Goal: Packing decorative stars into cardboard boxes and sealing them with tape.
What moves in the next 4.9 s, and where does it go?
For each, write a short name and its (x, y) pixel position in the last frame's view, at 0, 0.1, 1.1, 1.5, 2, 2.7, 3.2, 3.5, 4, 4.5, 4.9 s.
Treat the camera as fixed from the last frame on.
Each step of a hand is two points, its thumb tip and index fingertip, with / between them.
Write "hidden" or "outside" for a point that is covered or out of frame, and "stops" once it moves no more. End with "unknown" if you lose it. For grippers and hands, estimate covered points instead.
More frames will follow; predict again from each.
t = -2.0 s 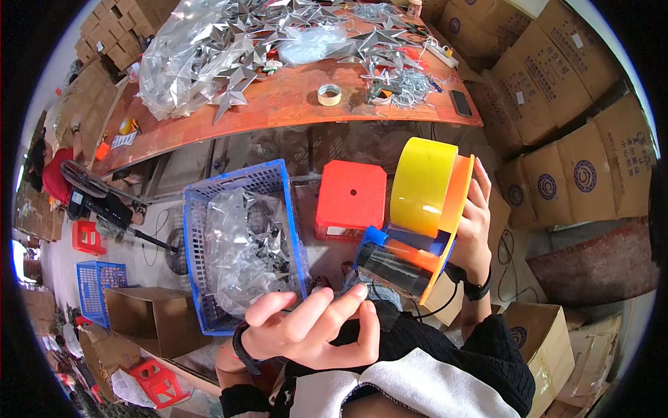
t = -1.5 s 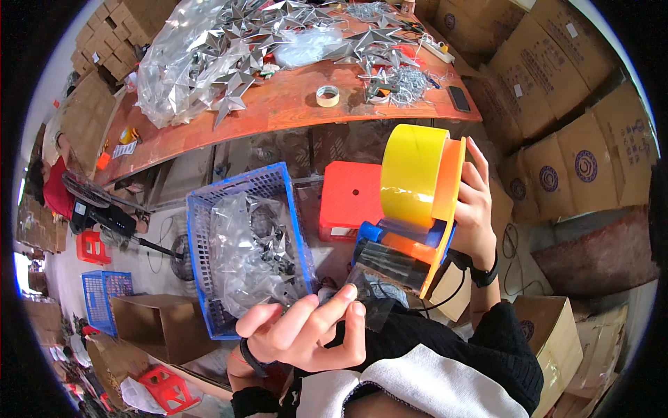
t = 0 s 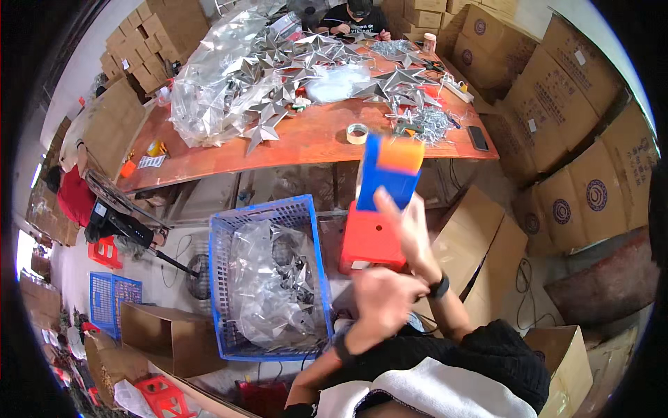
blue and orange tape dispenser with yellow tape roll: (388, 170) (394, 149) (387, 205) (380, 225) (380, 220) (409, 224) (507, 327) (511, 327) (510, 349) (513, 369) (516, 375)
left hand: (411, 284)/(415, 282) (424, 303)/(433, 302) (282, 281)/(270, 285) (274, 287)/(264, 288) (263, 286)/(256, 278) (238, 284)/(246, 287) (332, 266)/(337, 269) (339, 271)/(346, 276) (381, 287)/(380, 288) (432, 278)/(434, 279) (434, 268)/(428, 280)
right hand: (378, 198)/(381, 185) (382, 172)/(387, 163) (392, 231)/(386, 211) (394, 243)/(384, 228) (396, 241)/(385, 224) (413, 254)/(415, 234) (492, 337)/(505, 332) (499, 338)/(511, 332) (502, 360)/(513, 353) (503, 378)/(515, 373) (505, 384)/(518, 379)

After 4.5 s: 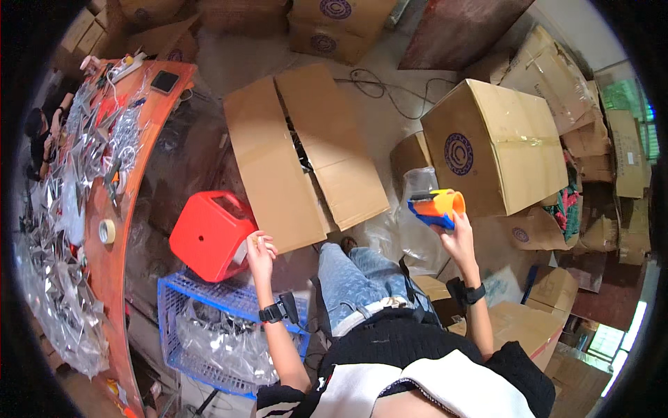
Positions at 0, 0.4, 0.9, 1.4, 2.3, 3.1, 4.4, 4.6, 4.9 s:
blue and orange tape dispenser with yellow tape roll: (437, 207) (448, 209) (440, 194) (410, 138) (352, 153) (318, 189) (312, 198) stops
left hand: (259, 236)/(263, 232) (252, 226)/(263, 235) (233, 249)/(245, 251) (238, 270)/(236, 267) (320, 218)/(289, 214) (310, 232)/(298, 243) (335, 229)/(325, 245) (338, 228)/(327, 244) (341, 226)/(334, 243)
right hand: (436, 226)/(444, 208) (446, 230)/(455, 211) (441, 216)/(449, 197) (417, 157)/(418, 140) (362, 158)/(355, 150) (325, 195)/(321, 184) (322, 204)/(315, 197) stops

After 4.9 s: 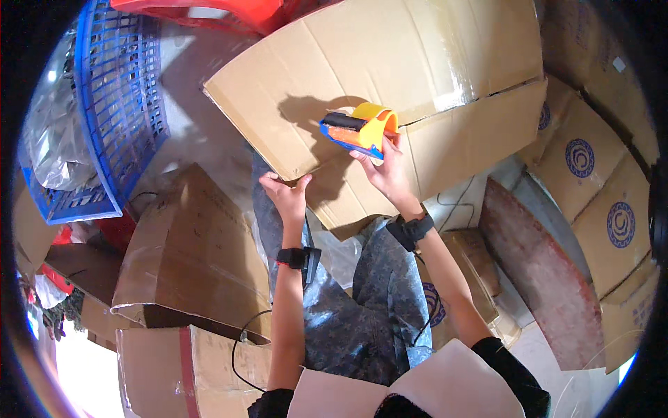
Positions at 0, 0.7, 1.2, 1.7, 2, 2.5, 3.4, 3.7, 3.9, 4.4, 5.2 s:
blue and orange tape dispenser with yellow tape roll: (360, 131) (333, 89) (198, 77) (197, 63) (193, 65) (249, 95) (375, 153) (368, 155) (368, 155) (365, 157) (371, 150)
left hand: (309, 175)/(277, 171) (304, 176)/(267, 160) (311, 176)/(278, 164) (313, 181)/(272, 159) (314, 181)/(266, 155) (312, 178)/(266, 154) (301, 165)/(264, 144) (333, 111)/(323, 126) (338, 128)/(327, 134) (339, 128)/(337, 123) (350, 108)/(350, 104)
right hand: (355, 152)/(365, 133) (332, 116)/(339, 103) (219, 98)/(216, 69) (208, 86)/(210, 56) (206, 87)/(211, 56) (268, 129)/(264, 88) (374, 173)/(374, 155) (370, 175)/(369, 154) (369, 175)/(369, 154) (369, 178)/(368, 154) (370, 172)/(371, 160)

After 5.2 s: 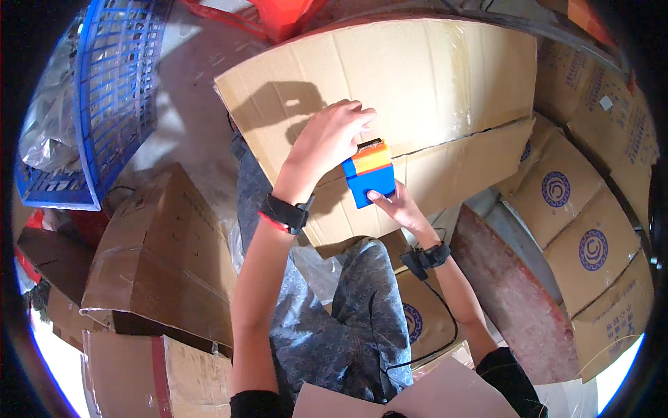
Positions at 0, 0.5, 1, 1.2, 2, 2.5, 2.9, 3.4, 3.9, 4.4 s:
blue and orange tape dispenser with yellow tape roll: (369, 172) (396, 218) (366, 211) (352, 162) (294, 122) (366, 143) (353, 114) (365, 115) (360, 122) (359, 123)
left hand: (361, 130)/(362, 126) (381, 164)/(375, 159) (305, 48)/(298, 46) (306, 28)/(299, 27) (226, 22)/(217, 28) (313, 13)/(307, 12) (305, 12)/(296, 13) (288, 43)/(280, 38) (322, 34)/(300, 50) (322, 29)/(302, 55)
right hand: (368, 195)/(368, 182) (401, 250)/(405, 224) (374, 239)/(369, 224) (361, 190)/(359, 184) (304, 145)/(317, 141) (372, 166)/(369, 164) (361, 127)/(363, 140) (370, 127)/(375, 146) (368, 137)/(376, 150) (369, 140)/(380, 151)

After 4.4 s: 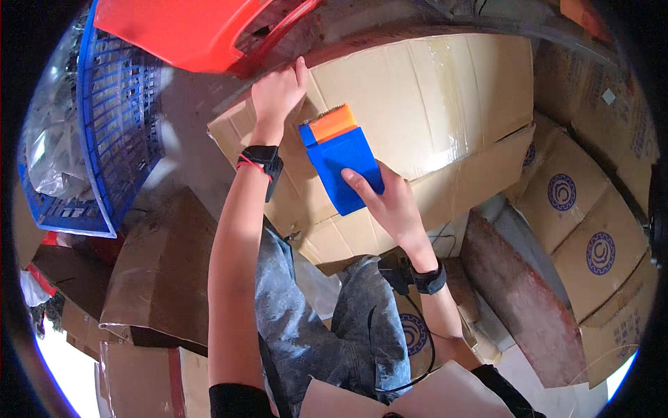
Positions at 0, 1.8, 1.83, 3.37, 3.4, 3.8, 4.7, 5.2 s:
blue and orange tape dispenser with yellow tape roll: (340, 157) (399, 272) (396, 271) (385, 254) (385, 253) (380, 245) (372, 230) (371, 229)
left hand: (304, 61)/(289, 86) (315, 81)/(309, 51) (314, 81)/(308, 51) (340, 200)/(332, 159) (340, 199)/(332, 159) (338, 194)/(332, 157) (335, 194)/(349, 175) (329, 195)/(344, 185)
right hand: (349, 174)/(364, 180) (402, 288)/(409, 272) (401, 289)/(408, 274) (392, 269)/(397, 260) (392, 268)/(396, 259) (386, 259)/(391, 252) (377, 240)/(383, 239) (376, 238)/(383, 239)

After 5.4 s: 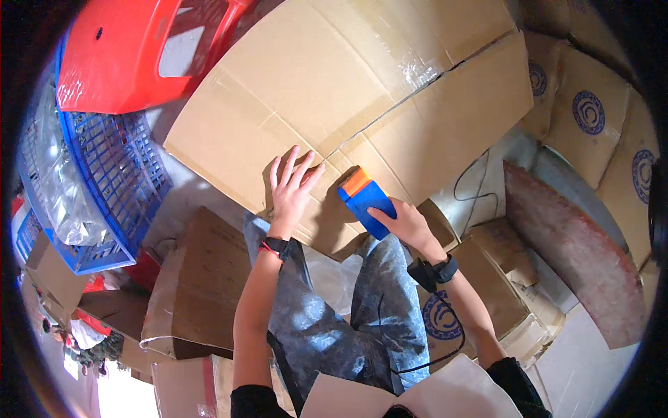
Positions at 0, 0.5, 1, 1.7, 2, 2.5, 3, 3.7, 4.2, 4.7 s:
blue and orange tape dispenser with yellow tape roll: (366, 201) (369, 207) (421, 252) (410, 231) (398, 224) (394, 216) (426, 230) (498, 265) (541, 219) (564, 199)
left hand: (309, 179)/(323, 165) (297, 175)/(316, 155) (282, 172)/(305, 153) (288, 173)/(309, 153) (323, 188)/(315, 158) (317, 183)/(310, 154) (360, 260)/(359, 246) (221, 320)/(221, 300) (277, 337)/(275, 318) (357, 393)/(350, 382)
right hand: (372, 210)/(384, 207) (378, 220)/(388, 210) (431, 266)/(431, 257) (413, 239)/(416, 225) (399, 225)/(404, 221) (392, 207)/(396, 209) (425, 233)/(432, 223) (499, 276)/(503, 264) (539, 239)/(538, 219) (567, 225)/(557, 197)

